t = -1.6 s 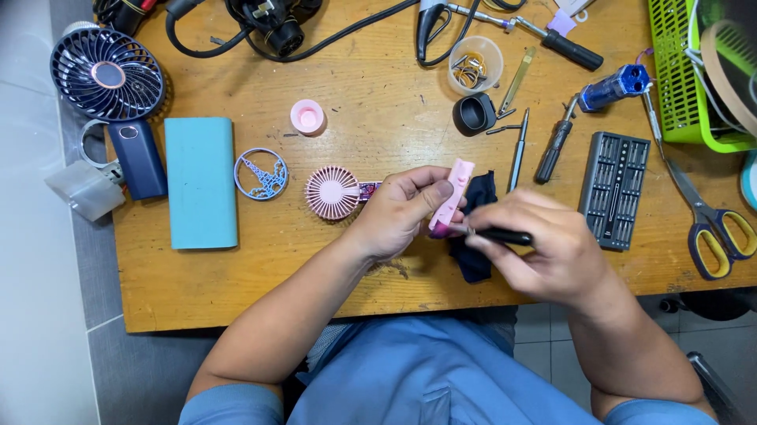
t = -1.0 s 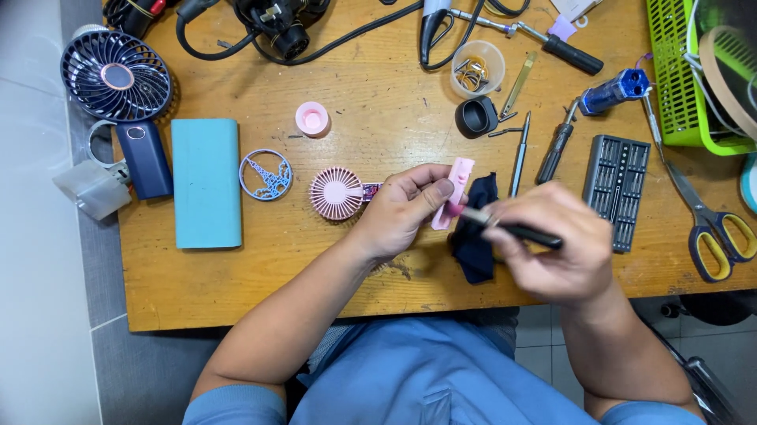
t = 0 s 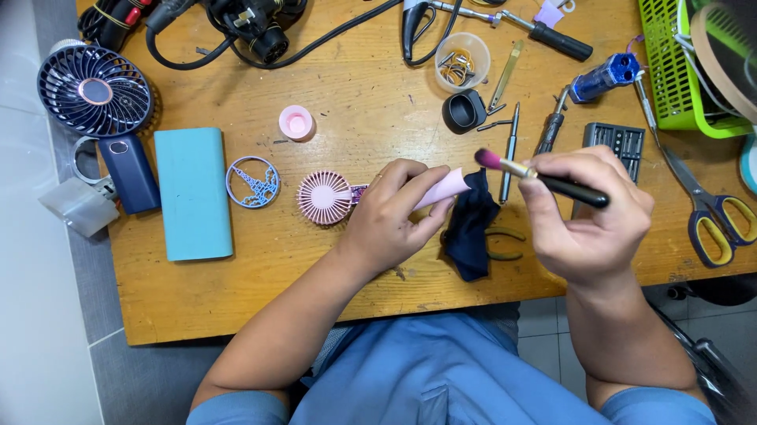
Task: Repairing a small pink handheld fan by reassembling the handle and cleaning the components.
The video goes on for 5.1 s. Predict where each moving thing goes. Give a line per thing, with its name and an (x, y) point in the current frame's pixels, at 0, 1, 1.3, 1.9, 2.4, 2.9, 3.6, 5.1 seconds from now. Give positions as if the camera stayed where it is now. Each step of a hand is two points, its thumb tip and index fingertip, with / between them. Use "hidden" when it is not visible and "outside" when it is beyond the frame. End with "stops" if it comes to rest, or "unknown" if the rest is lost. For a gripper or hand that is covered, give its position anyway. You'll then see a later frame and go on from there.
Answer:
pink handheld fan: (331, 197) (331, 197) (331, 197) (331, 197) (338, 198) (350, 136) (351, 131) (359, 141)
pink handle cover: (440, 189) (411, 189) (396, 194) (404, 191) (407, 208) (442, 180) (446, 159) (407, 175)
black-handled brush with pink bristles: (542, 178) (523, 158) (523, 142) stops
left hand: (444, 200)/(445, 166) (426, 197)/(415, 177) (403, 197)/(407, 167) (364, 301)/(378, 291) (379, 290)/(390, 289) (399, 177)/(403, 157) (385, 170)/(394, 146) (404, 189)/(404, 170)
right hand: (526, 179)/(541, 165) (525, 162)/(546, 103) (410, 237)/(412, 197) (400, 212)/(408, 177) (409, 207)/(413, 196) (411, 169)/(447, 182) (440, 174)/(452, 137) (400, 185)/(400, 157)

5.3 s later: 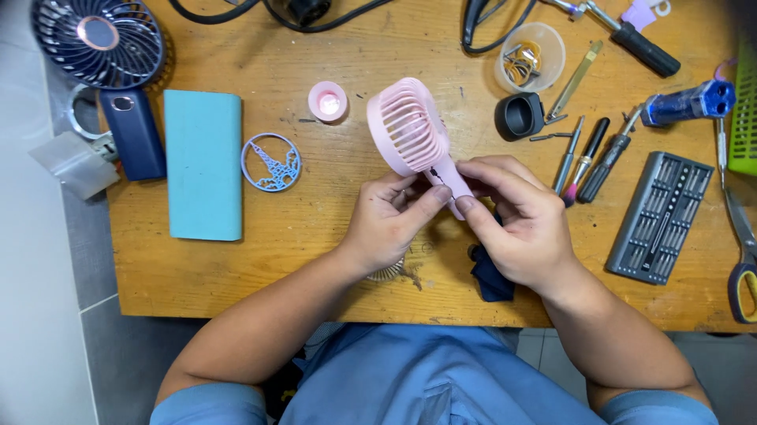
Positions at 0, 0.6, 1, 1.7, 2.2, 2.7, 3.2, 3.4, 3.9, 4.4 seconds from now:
pink handheld fan: (418, 139) (416, 140) (414, 140) (407, 134) (403, 141) (390, 147) (369, 146) (371, 149) (379, 140) (398, 138)
pink handle cover: (457, 187) (449, 182) (447, 182) (442, 184) (436, 182) (435, 188) (422, 191) (423, 191) (416, 195) (425, 197)
left hand: (447, 194)/(449, 174) (445, 192)/(446, 174) (445, 193)/(445, 178) (434, 191)/(449, 175) (436, 192)/(445, 154) (417, 180)/(438, 150) (392, 180)/(419, 143) (394, 183)/(417, 146) (395, 186)/(415, 158) (413, 188)/(427, 171)
right hand: (455, 193)/(454, 164) (453, 201)/(455, 177) (452, 200)/(456, 177) (466, 199)/(447, 189) (448, 205)/(434, 192) (436, 215)/(437, 192) (429, 209)/(446, 176) (433, 204)/(446, 177) (417, 224)/(429, 199) (418, 221)/(427, 199)

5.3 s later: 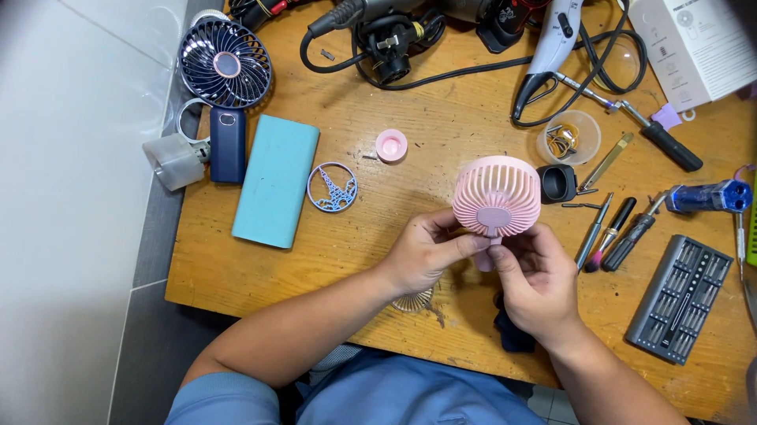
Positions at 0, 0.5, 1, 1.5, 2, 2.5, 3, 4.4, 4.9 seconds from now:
pink handheld fan: (496, 203) (497, 214) (495, 219) (516, 207) (532, 201) (534, 207) (537, 207) (558, 217) (556, 222)
left hand: (486, 251)/(489, 231) (488, 250)/(491, 234) (493, 253)/(492, 237) (491, 255)/(485, 221) (501, 275)/(490, 214) (492, 262)/(487, 222) (491, 260)/(487, 222) (490, 266)/(490, 226) (485, 264)/(486, 228)
right hand: (490, 248)/(495, 226) (491, 245)/(495, 225) (488, 245)/(491, 225) (509, 235)/(493, 216) (524, 233)/(502, 213) (520, 239)/(495, 221) (526, 244)/(498, 225) (513, 257)/(503, 235) (507, 256)/(498, 232)

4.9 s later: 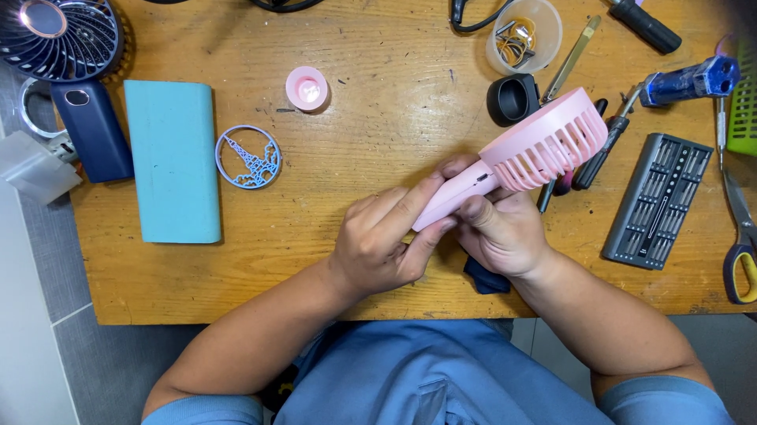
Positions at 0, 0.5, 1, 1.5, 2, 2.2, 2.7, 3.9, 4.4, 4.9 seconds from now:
pink handheld fan: (524, 151) (522, 137) (455, 157) (441, 176) (468, 152) (437, 187) (424, 186) (416, 160) (385, 149) (363, 139)
pink handle cover: (455, 201) (457, 194) (434, 231) (427, 235) (551, 170) (516, 181) (471, 181) (486, 174) (435, 203) (430, 206)
left hand: (445, 216)/(441, 173) (448, 213)/(436, 172) (445, 229)/(444, 201) (444, 232)/(440, 206) (434, 219)/(385, 169) (440, 226)/(389, 131) (418, 210)/(435, 164) (434, 232)/(436, 155) (435, 191)/(455, 183) (416, 167)/(413, 162)
right hand: (470, 200)/(456, 169) (479, 189)/(448, 163) (428, 230)/(438, 182) (418, 233)/(426, 195) (522, 178)/(549, 139) (498, 199)/(506, 155) (461, 175)/(465, 147) (472, 191)/(473, 164) (441, 182)/(443, 230) (449, 211)/(438, 189)

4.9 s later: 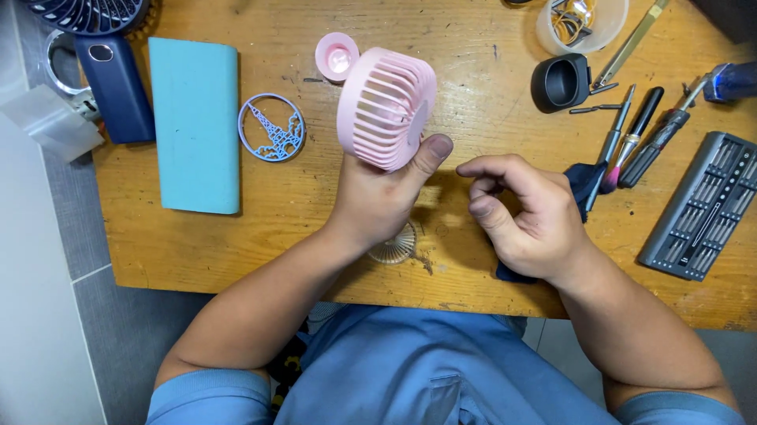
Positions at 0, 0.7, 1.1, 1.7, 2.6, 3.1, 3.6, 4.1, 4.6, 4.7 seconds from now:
pink handheld fan: (386, 113) (454, 115) (448, 96) (441, 116) (461, 127) (442, 157) (427, 166) (458, 141) stops
pink handle cover: (450, 190) (442, 195) (441, 178) (454, 196) (458, 192) (442, 211) (434, 218) (472, 189) (479, 185) (480, 185)
left hand: (439, 147)/(436, 141) (453, 169)/(466, 164) (426, 145)/(466, 140) (446, 180)/(457, 162) (455, 181)/(459, 170) (353, 142)/(398, 61) (372, 118)/(442, 93) (400, 136)/(432, 92) (404, 150)/(433, 96) (402, 149)/(433, 97)
right hand: (471, 196)/(460, 172) (475, 183)/(467, 171) (475, 181)/(471, 163) (437, 218)/(451, 157) (441, 209)/(447, 202) (437, 232)/(431, 209) (431, 240)/(429, 221) (462, 201)/(450, 180) (471, 194)/(456, 178) (471, 198)/(456, 179)

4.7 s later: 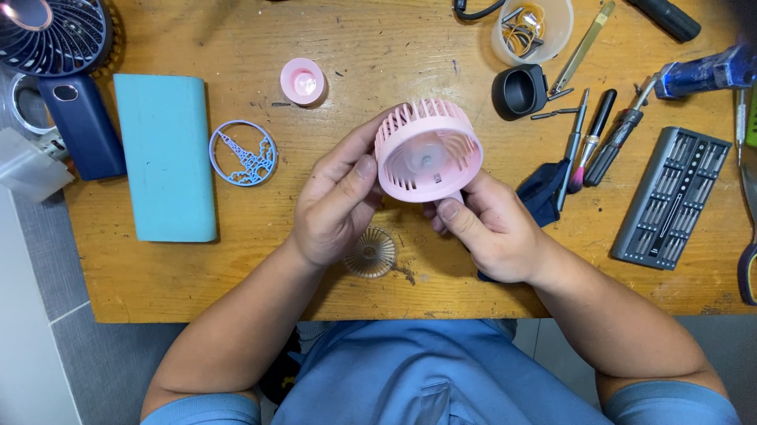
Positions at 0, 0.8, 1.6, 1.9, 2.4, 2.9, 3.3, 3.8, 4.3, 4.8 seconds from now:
pink handheld fan: (429, 153) (411, 171) (412, 166) (431, 137) (433, 129) (440, 133) (436, 140) (437, 142) (428, 146) (436, 141)
pink handle cover: (451, 195) (462, 188) (470, 188) (493, 170) (495, 167) (475, 165) (470, 173) (471, 176) (476, 179) (467, 182)
clear round fan grille: (369, 253) (369, 253) (369, 253) (369, 253) (373, 260) (432, 182) (438, 165) (427, 169) (374, 163) (380, 152)
left hand: (371, 167)/(398, 114) (397, 196)/(394, 105) (364, 171)/(386, 115) (345, 138)/(376, 89) (387, 275)/(362, 220) (450, 195)/(404, 115) (443, 187)/(407, 116) (445, 212)/(418, 158) (343, 168)/(327, 138) (338, 138)/(328, 87)
right hand: (445, 208)/(430, 190) (442, 196)/(448, 154) (448, 198)/(457, 166) (466, 177)/(470, 151) (474, 173)/(466, 153) (475, 171)/(459, 167) (474, 179)/(458, 174) (477, 184)/(458, 174) (469, 185)/(453, 174) (471, 189)/(446, 181)

